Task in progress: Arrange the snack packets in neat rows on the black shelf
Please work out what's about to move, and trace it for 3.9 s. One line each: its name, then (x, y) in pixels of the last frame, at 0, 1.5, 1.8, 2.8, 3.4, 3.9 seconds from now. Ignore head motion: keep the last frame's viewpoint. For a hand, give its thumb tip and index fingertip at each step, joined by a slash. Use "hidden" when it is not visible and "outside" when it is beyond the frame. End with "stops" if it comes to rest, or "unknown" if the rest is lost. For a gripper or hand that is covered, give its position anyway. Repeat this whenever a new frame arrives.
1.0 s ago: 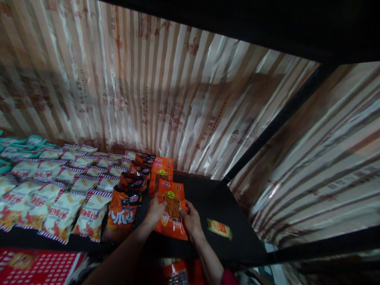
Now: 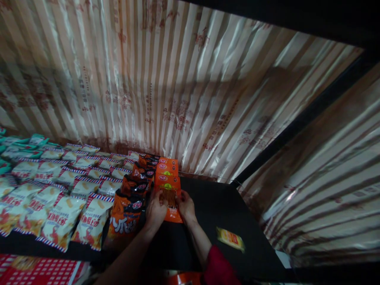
orange spicy-strip snack packet: (169, 198) (167, 189) stops
left hand: (163, 201)/(163, 191) (165, 201)/(166, 192) (164, 201)/(165, 193) (167, 207)/(166, 196) stops
right hand: (177, 196)/(177, 191) (176, 189)/(176, 184) (176, 189)/(176, 184) (176, 189)/(176, 185) (176, 189)/(181, 180) (174, 188)/(176, 179)

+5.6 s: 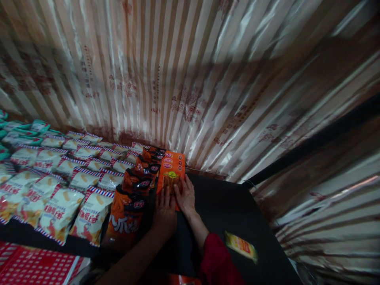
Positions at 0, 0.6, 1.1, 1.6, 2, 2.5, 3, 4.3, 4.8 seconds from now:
orange spicy-strip snack packet: hidden outside outside outside outside outside (172, 282) outside outside
left hand: (176, 211)/(174, 194) (175, 216)/(174, 198) (173, 270)/(180, 245) outside outside outside outside outside outside
right hand: (177, 185)/(180, 177) (201, 210)/(202, 199) outside/(221, 265) outside outside outside outside outside outside

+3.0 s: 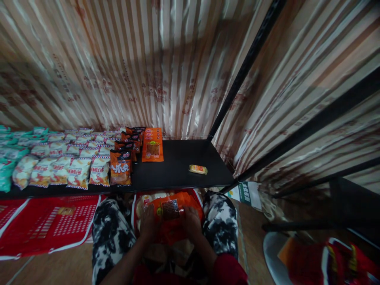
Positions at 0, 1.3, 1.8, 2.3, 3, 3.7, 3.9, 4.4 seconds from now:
orange spicy-strip snack packet: (170, 211) (167, 217) (164, 215) (169, 219) (168, 207) (170, 201) (171, 199) (170, 197)
left hand: (157, 218)/(157, 205) (151, 218)/(159, 200) (153, 209)/(159, 193) (160, 208)/(162, 187) (158, 192)/(149, 179) (163, 195)/(166, 185) (166, 198)/(168, 187) (176, 202)/(170, 189)
right hand: (184, 212)/(181, 209) (179, 209)/(180, 218) (175, 217)/(175, 220) (172, 216)/(168, 216) (172, 206)/(168, 205) (173, 202)/(168, 201) (173, 200)/(169, 201) (171, 201)/(170, 208)

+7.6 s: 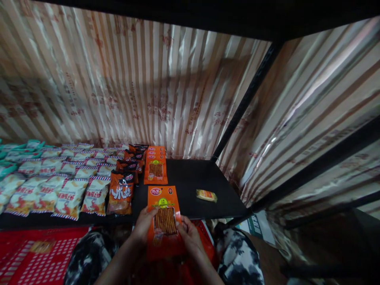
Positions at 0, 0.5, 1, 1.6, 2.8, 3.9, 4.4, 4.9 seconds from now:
orange spicy-strip snack packet: (164, 220) (165, 202) (164, 187) (160, 180) (158, 175) (156, 172) stops
left hand: (161, 206)/(159, 207) (159, 195)/(157, 191) (157, 183)/(154, 176) (153, 180)/(153, 174) (154, 180)/(156, 174) (163, 182)/(161, 173) (162, 189)/(164, 178) (159, 182)/(160, 176)
right hand: (177, 221)/(175, 220) (175, 202)/(176, 196) (171, 188)/(173, 180) (167, 181)/(168, 173) (166, 176)/(166, 171) (165, 174)/(164, 171) stops

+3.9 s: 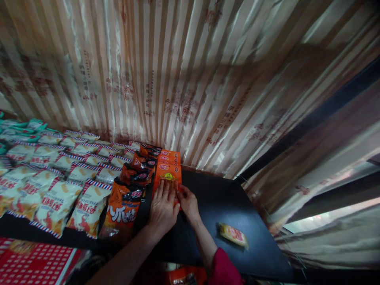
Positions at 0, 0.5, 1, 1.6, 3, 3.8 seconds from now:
left hand: (177, 204)/(175, 190) (175, 214)/(179, 198) (173, 203)/(173, 194) (171, 200)/(170, 192) (170, 201)/(170, 190) (167, 202)/(170, 189)
right hand: (178, 191)/(177, 185) (178, 190)/(178, 185) (178, 188)/(178, 184) (178, 191)/(177, 186) (179, 194)/(176, 188) (180, 196)/(177, 194)

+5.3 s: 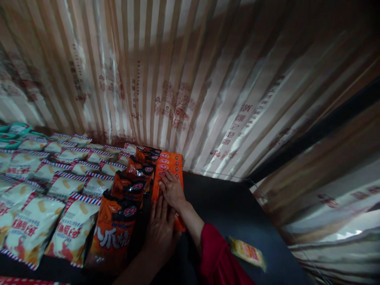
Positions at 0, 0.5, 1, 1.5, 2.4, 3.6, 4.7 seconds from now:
left hand: (180, 228)/(177, 204) (179, 227)/(176, 204) (178, 224)/(178, 207) (177, 222)/(178, 213) (177, 216)/(177, 199) (174, 214)/(173, 200) (174, 215)/(173, 201)
right hand: (161, 182)/(160, 174) (183, 179)/(183, 173) (183, 180)/(184, 178) (182, 179)/(182, 180) (184, 176)/(183, 176) (181, 175)/(182, 175) (179, 178)/(183, 172)

